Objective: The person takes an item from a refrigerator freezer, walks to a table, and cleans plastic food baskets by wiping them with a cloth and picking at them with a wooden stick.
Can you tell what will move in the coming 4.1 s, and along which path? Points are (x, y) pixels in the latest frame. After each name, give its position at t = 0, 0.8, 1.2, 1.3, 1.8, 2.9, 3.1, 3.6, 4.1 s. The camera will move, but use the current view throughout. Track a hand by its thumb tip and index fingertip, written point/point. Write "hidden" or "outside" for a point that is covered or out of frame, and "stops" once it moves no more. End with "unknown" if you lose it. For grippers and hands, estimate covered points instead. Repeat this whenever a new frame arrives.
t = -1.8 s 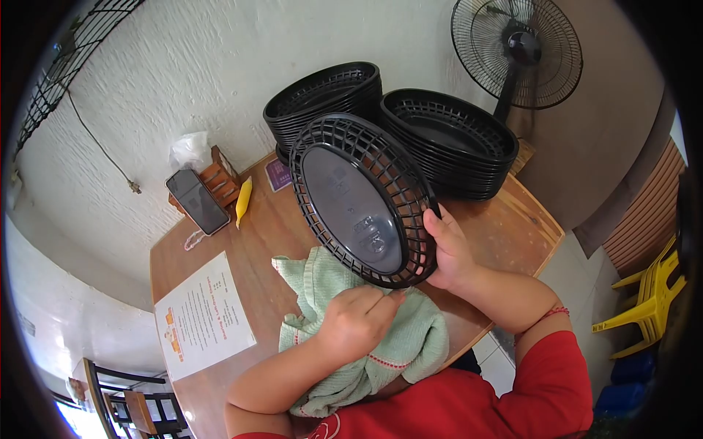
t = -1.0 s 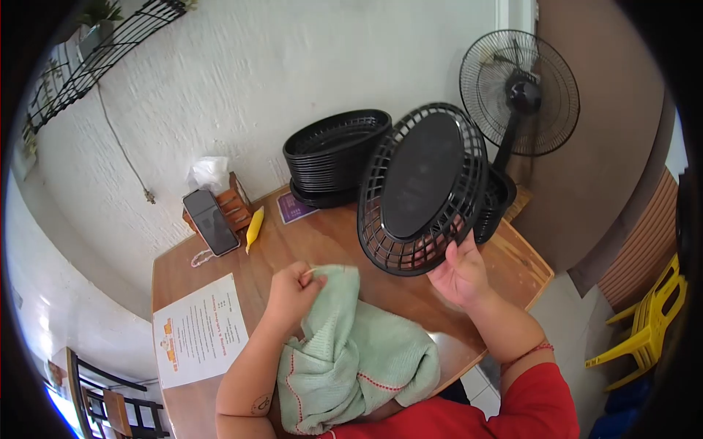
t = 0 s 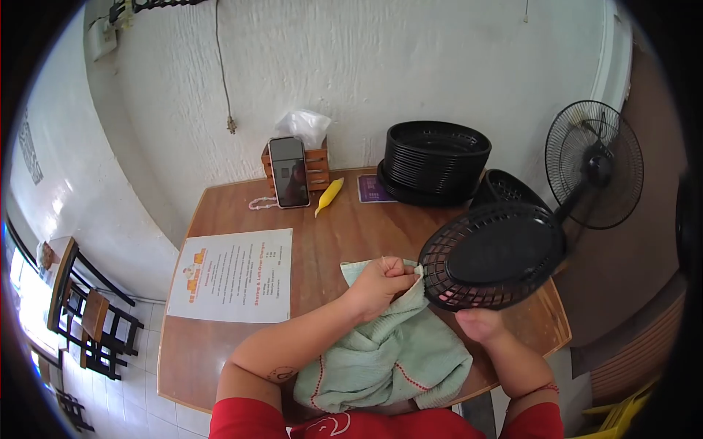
black oval plastic basket: (494, 255) (467, 247) (440, 234) (437, 238) (424, 255) (473, 226) (454, 237) (447, 259) (446, 280)
light green cloth with red stitching: (379, 351) (408, 350) (402, 349) (403, 347) (397, 344) (400, 351) (400, 349) (397, 349) (394, 356)
left hand: (412, 281)/(390, 281) (397, 270)/(375, 270) (394, 265)/(379, 276) (384, 254)/(369, 263) (359, 229)/(349, 236) (414, 288)/(393, 297) (408, 277)/(385, 285) (399, 271)/(378, 278) (391, 266)/(373, 273)
right hand: (457, 322)/(461, 273) (480, 314)/(457, 292) (492, 259)/(462, 250) (493, 257)/(461, 252) (490, 257)/(462, 263) (489, 267)/(479, 246) (485, 268)/(473, 249) (488, 277)/(468, 254) (491, 290)/(473, 271)

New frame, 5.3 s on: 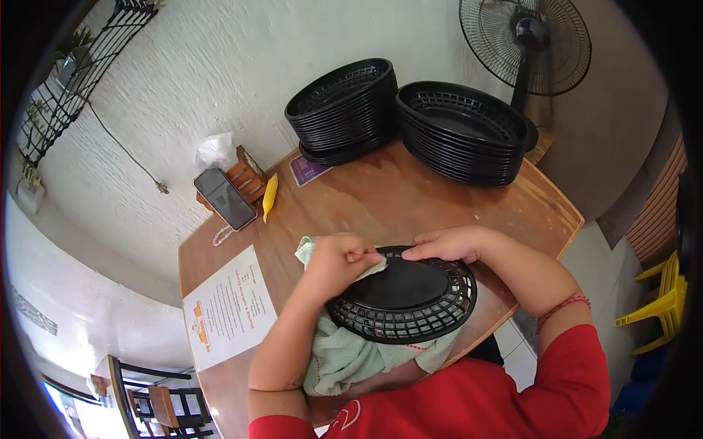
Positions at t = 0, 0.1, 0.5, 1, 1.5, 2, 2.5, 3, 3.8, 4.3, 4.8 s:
black oval plastic basket: (402, 291) (404, 291) (401, 289) (395, 274) (397, 317) (402, 319) (409, 320) (414, 321) (415, 320) (411, 317) (406, 186)
light green cloth with red stitching: (357, 351) (356, 352) (353, 346) (361, 349) (359, 257) (359, 257) (359, 257) (359, 257) (359, 257) (359, 257) (370, 295)
thin wooden stick: (364, 258) (362, 261) hidden hidden hidden (365, 290) (393, 284) (408, 282) (423, 284) (315, 225) (355, 242)
left hand: (367, 260)/(340, 264) (378, 258)/(353, 264) (336, 257)/(320, 262) (326, 240)/(323, 246) (342, 256)/(339, 269) (352, 297)/(353, 294) (381, 288)/(379, 285) (395, 282)/(397, 278) (408, 290)/(411, 286) (328, 239)/(315, 247) (282, 208)/(267, 232)
right hand: (405, 251)/(412, 264) (404, 253)/(414, 265) (408, 247)/(415, 261) (428, 223)/(414, 241) (399, 271)/(400, 295) (400, 274)/(401, 294) (399, 278)/(397, 297) (400, 278)/(397, 298) (402, 279)/(398, 295) (403, 273)/(405, 290) (433, 182)/(426, 184)

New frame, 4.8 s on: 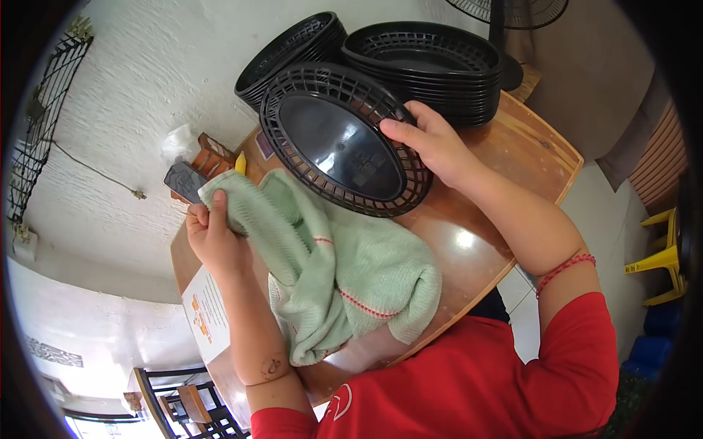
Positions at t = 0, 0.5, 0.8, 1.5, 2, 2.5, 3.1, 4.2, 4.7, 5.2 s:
black oval plastic basket: (343, 140) (331, 155) (322, 159) (315, 130) (388, 30) (379, 49) stops
black oval plastic basket: (286, 50) (286, 50) (286, 50) (286, 50) (286, 50) (281, 54) (232, 21) (360, 227) (360, 238) (356, 205)
light green cloth with red stitching: (330, 269) (363, 276) (352, 282) (354, 288) (330, 292) (323, 296) (315, 302) (282, 280) stops
thin wooden stick: (308, 211) (359, 225) (316, 209) (370, 248) hidden hidden hidden (257, 185) (272, 181) (249, 196)
left hand: (228, 191)/(218, 218) (350, 210)/(342, 221) (340, 214)/(334, 217) (366, 253)/(363, 251) (364, 246)/(360, 244) (369, 247)/(366, 245) (368, 247)/(368, 242) (271, 182)/(272, 189) (289, 181)/(287, 190) (266, 184)/(266, 193)
right hand: (384, 129)/(381, 133) (370, 161)/(379, 157) (367, 159)/(374, 155) (380, 154)/(383, 127) (413, 72)/(418, 49) (300, 60)/(293, 46) (239, 43)/(229, 27) (365, 177)/(363, 173) (367, 196)/(358, 163) (365, 186)/(357, 162)

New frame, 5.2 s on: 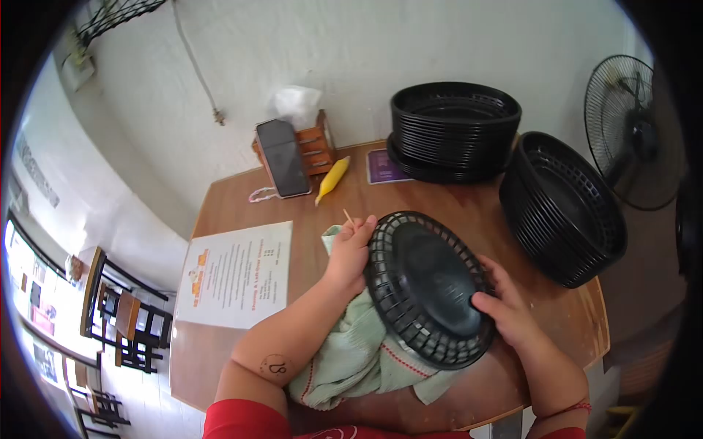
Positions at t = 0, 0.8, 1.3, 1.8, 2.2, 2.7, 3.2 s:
black oval plastic basket: (431, 288) (512, 213) (462, 239) (457, 239) (464, 254) (451, 294) (470, 318)
light green cloth with red stitching: (362, 351) (362, 351) (362, 351) (362, 351) (364, 328) (344, 336) (357, 324)
thin wooden stick: (348, 217) (396, 224) (358, 214) (318, 204) (287, 196) hidden hidden
left hand: (372, 219)/(367, 227) (396, 233)/(391, 245) (406, 256)/(410, 244) (405, 255)/(407, 245) (331, 200)/(322, 216) (433, 287)/(437, 254) (450, 334)/(456, 315)
right hand: (474, 297)/(472, 263) (578, 246)/(555, 225) (538, 248)/(510, 238) (537, 250)/(506, 240) (534, 252)/(506, 249) (496, 278)/(477, 283) (497, 281)/(475, 285)

